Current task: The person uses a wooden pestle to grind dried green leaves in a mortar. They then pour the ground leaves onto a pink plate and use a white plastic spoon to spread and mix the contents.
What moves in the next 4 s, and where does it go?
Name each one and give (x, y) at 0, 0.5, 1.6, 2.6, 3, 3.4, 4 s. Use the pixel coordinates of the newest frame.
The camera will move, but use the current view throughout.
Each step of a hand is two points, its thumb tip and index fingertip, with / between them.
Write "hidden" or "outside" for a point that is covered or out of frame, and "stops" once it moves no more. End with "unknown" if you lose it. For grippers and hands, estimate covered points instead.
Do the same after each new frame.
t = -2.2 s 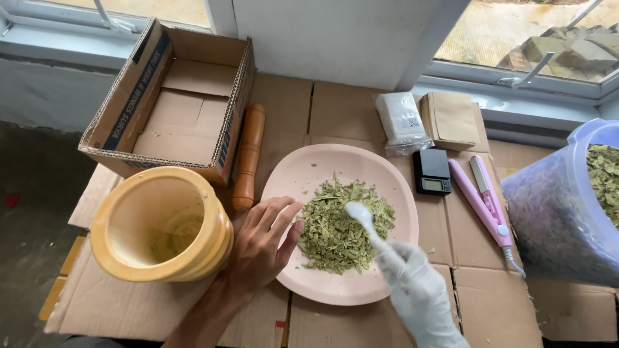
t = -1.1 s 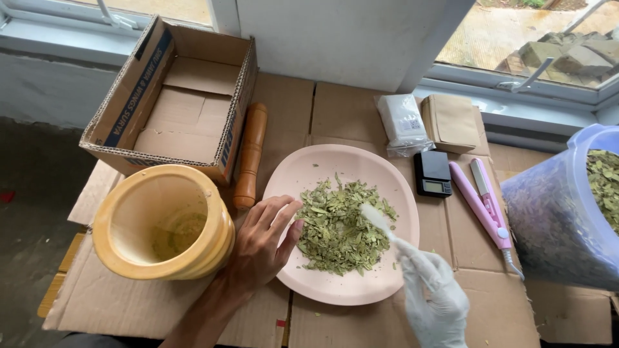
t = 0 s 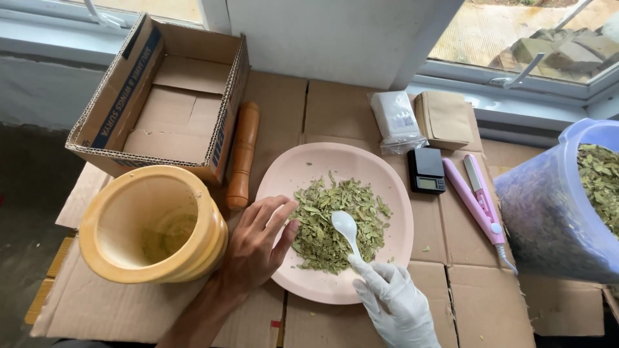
white plastic spoon: (351, 237) (358, 237) (385, 226) (383, 221) (380, 218) (373, 223) (373, 217)
right hand: (361, 286)/(355, 260) (368, 273)/(368, 252) (406, 257)/(407, 245) (421, 240)/(415, 226) (420, 221)/(409, 213) (412, 217)/(397, 215) (415, 215)/(400, 212)

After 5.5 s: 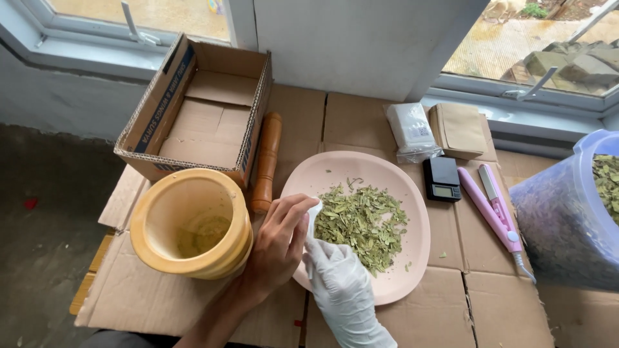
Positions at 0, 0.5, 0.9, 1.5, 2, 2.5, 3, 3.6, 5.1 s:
white plastic spoon: (312, 218) (309, 209) (319, 213) (311, 208) (314, 203) (316, 207) (315, 209) (309, 205) (310, 205)
left hand: (305, 216)/(318, 203) (301, 222)/(311, 205) (296, 221)/(310, 205) (300, 223)/(309, 207) (320, 235)/(332, 216) (313, 232)/(323, 215) (308, 227)/(314, 210) (301, 228)/(307, 211) (303, 224)/(309, 211)
right hand: (309, 255)/(305, 231) (297, 260)/(299, 226) (312, 240)/(309, 222) (307, 255)/(300, 236) (370, 253)/(358, 231) (369, 231)/(366, 219) (391, 229)/(388, 210) (381, 243)/(377, 228) (368, 249)/(360, 228)

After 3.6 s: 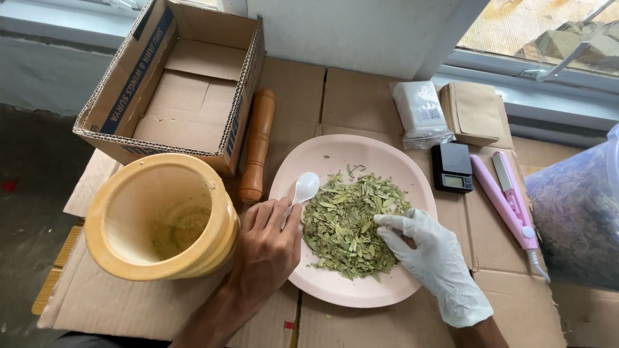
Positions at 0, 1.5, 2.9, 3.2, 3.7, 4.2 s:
right hand: (381, 235)/(377, 218) (367, 242)/(359, 220) (380, 215)/(367, 202) (374, 210)/(367, 199) (368, 203)/(365, 193) (368, 197)/(365, 195)

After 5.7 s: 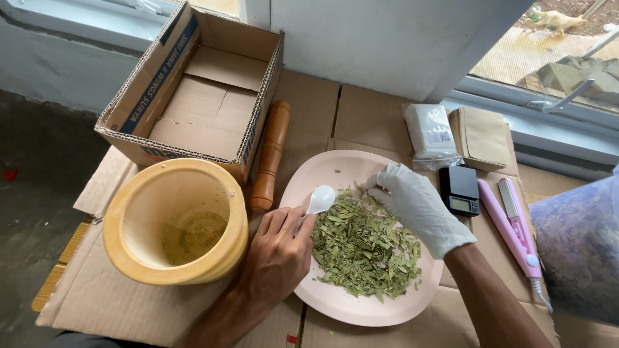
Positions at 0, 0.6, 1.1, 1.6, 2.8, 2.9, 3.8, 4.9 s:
white plastic spoon: (316, 205) (315, 202) (316, 204) (317, 202) (325, 196) (324, 196) (321, 196) (319, 195)
pile of crushed dried green leaves: (363, 243) (358, 248) (362, 249) (354, 249) (349, 253) (354, 250) (360, 250) (351, 250)
left hand: (305, 230)/(312, 212) (307, 230)/(310, 211) (301, 228)/(310, 211) (304, 232)/(311, 207) (309, 219)/(317, 192) (311, 220)/(318, 193) (306, 218)/(319, 201) (303, 217)/(318, 203)
right hand: (367, 196)/(364, 189) (353, 226)/(347, 224) (388, 206)/(381, 204) (379, 243)/(373, 241) (357, 233)/(348, 230) (370, 221)/(357, 202) (393, 208)/(379, 200) (356, 222)/(356, 217)

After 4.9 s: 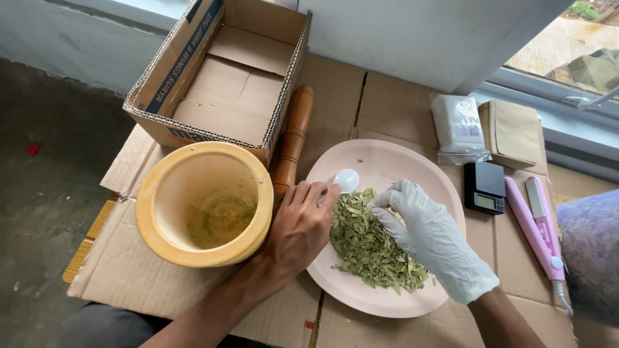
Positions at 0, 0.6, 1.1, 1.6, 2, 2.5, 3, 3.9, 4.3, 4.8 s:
right hand: (377, 214)/(377, 209) (376, 204)/(381, 202) (414, 188)/(412, 178) (421, 206)/(413, 199) (386, 224)/(377, 217) (412, 240)/(389, 236) (412, 243)/(389, 223) (432, 258)/(409, 237) (403, 255)/(401, 244) (408, 250)/(407, 236)

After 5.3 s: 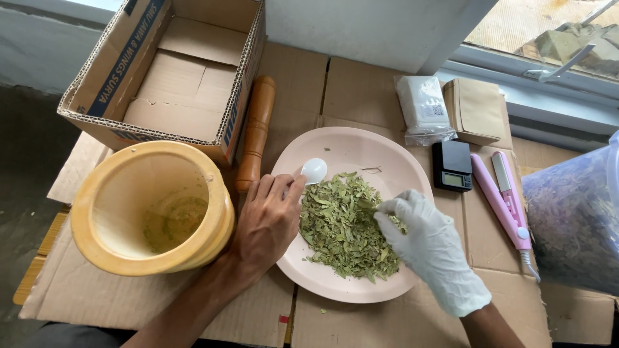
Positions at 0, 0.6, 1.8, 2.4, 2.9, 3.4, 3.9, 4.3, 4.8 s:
pile of crushed dried green leaves: (346, 225) (339, 224) (335, 219) (337, 215) (339, 214) (350, 219) (350, 219) (346, 220) (341, 221)
right hand: (377, 218)/(381, 214) (353, 225)/(355, 217) (357, 216)/(355, 207) (337, 233)/(338, 225) (332, 233)/(335, 227) (376, 202)/(383, 201) (385, 192)/(380, 184) (373, 193)/(357, 179) (359, 235)/(351, 219)

